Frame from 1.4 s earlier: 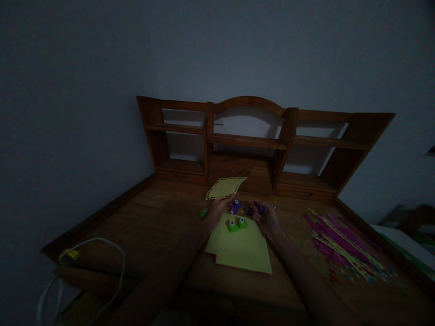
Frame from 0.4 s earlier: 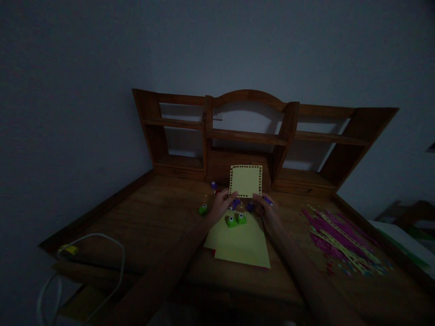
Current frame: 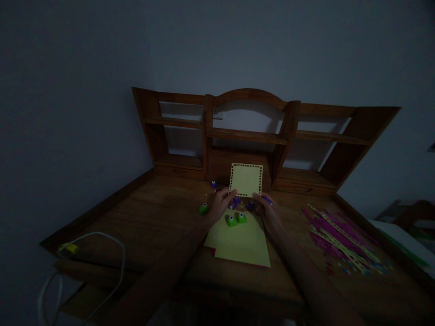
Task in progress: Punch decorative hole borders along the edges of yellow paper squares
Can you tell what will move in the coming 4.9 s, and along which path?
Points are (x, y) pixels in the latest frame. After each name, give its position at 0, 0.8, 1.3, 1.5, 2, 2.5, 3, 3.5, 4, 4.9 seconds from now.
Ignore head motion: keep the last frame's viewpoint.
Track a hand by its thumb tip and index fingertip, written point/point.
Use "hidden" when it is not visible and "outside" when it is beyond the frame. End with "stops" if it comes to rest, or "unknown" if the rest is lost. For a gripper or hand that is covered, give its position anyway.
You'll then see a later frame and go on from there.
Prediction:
yellow paper square with punched border: (246, 180) (243, 183) (235, 179) stops
purple craft punch: (267, 199) (264, 200) (263, 200) (254, 204) (243, 209) stops
purple craft punch: (250, 206) (250, 206) (250, 206) (251, 207) (252, 207) (253, 207) (254, 207) (258, 193) (259, 195) (248, 197)
right hand: (256, 195)/(257, 199) (259, 194)/(256, 195) (255, 196)/(257, 196) (245, 204)/(251, 204) (253, 203)/(250, 196) (253, 210)/(245, 202) (252, 209)/(250, 204) (256, 195)/(256, 189) (256, 195)/(257, 190) (247, 200)/(246, 196)

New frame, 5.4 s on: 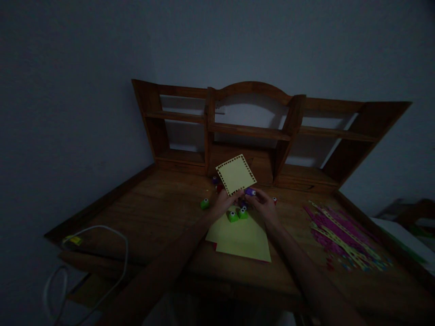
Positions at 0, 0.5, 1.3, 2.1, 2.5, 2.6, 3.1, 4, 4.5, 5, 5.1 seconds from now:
yellow paper square with punched border: (236, 174) (214, 164) (211, 163) (235, 174) (236, 177) (237, 177) (237, 178) (238, 178) (240, 180) stops
purple craft punch: (250, 192) (244, 198) (262, 188) (247, 194) (250, 193) (250, 193) (249, 193) (251, 193) (251, 195) stops
left hand: (243, 191)/(240, 194) (219, 173)/(228, 184) (216, 173)/(221, 182) (238, 186)/(237, 195) (241, 190)/(239, 194) (242, 191)/(239, 193) (241, 190)/(240, 187) (242, 191)/(242, 186) unknown
right hand: (247, 197)/(248, 190) (242, 202)/(242, 195) (258, 192)/(262, 186) (246, 197)/(246, 191) (248, 196)/(248, 191) (248, 196)/(248, 190) (247, 197)/(247, 190) (250, 195)/(249, 193) (249, 198)/(251, 196) (252, 196)/(252, 196) (252, 196)/(252, 197)

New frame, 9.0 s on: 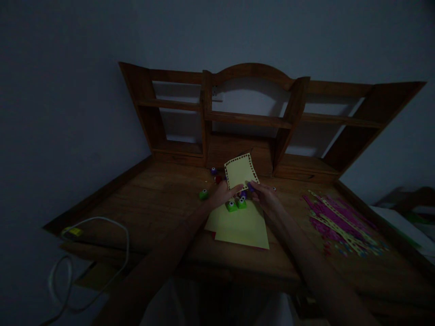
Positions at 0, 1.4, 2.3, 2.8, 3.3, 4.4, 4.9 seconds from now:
yellow paper square with punched border: (241, 172) (242, 173) (240, 172) (240, 172) (242, 174) (239, 171) (231, 164)
purple craft punch: (250, 187) (249, 189) (251, 186) (250, 187) (250, 187) (262, 183) (257, 190)
right hand: (251, 182)/(254, 192) (249, 184)/(254, 193) (252, 182)/(253, 189) (251, 183)/(252, 189) (250, 184)/(252, 189) (266, 175)/(263, 182) unknown

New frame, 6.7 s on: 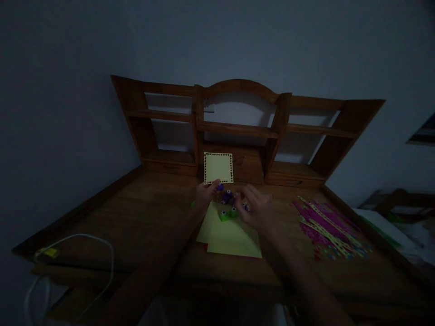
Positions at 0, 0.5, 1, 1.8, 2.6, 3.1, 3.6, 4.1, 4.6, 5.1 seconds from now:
yellow paper square with punched border: (218, 168) (222, 168) (221, 168) (216, 168) (212, 172) (217, 171) (215, 172) (214, 175) (213, 175) (217, 174)
red craft punch: (263, 198) (263, 198) (263, 198) (266, 197) (265, 196) (254, 186) (246, 191) (250, 190) (252, 191) (242, 191)
left hand: (220, 181)/(218, 186) (222, 181)/(220, 186) (220, 179)/(219, 186) (221, 181)/(220, 186) (224, 182)/(224, 191) (227, 182)/(226, 186) (227, 181)/(227, 193) (224, 182)/(223, 194) (224, 182)/(223, 192) (226, 183)/(227, 190)

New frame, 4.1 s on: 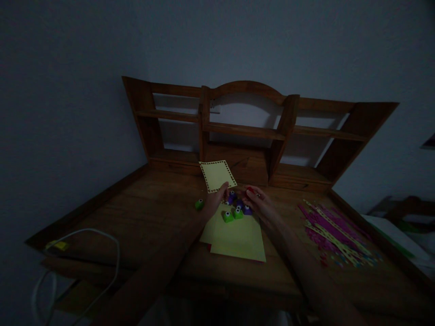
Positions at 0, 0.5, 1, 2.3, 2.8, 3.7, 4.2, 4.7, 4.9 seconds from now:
yellow paper square with punched border: (217, 176) (216, 176) (221, 175) (226, 179) (227, 179) (232, 181) stops
red craft punch: (254, 192) (256, 193) (246, 193) (242, 195) stops
left hand: (227, 183)/(226, 195) (227, 183)/(227, 193) (230, 184)/(230, 191) (234, 187)/(233, 185) (235, 188)/(234, 185) (239, 193)/(239, 190) (239, 192)/(239, 192) (239, 193)/(237, 197) (239, 193)/(237, 199)
right hand: (248, 193)/(248, 188) (249, 191)/(252, 193) (244, 197)/(244, 192) (241, 200)/(242, 194) (241, 201)/(242, 195) (245, 195)/(244, 196) stops

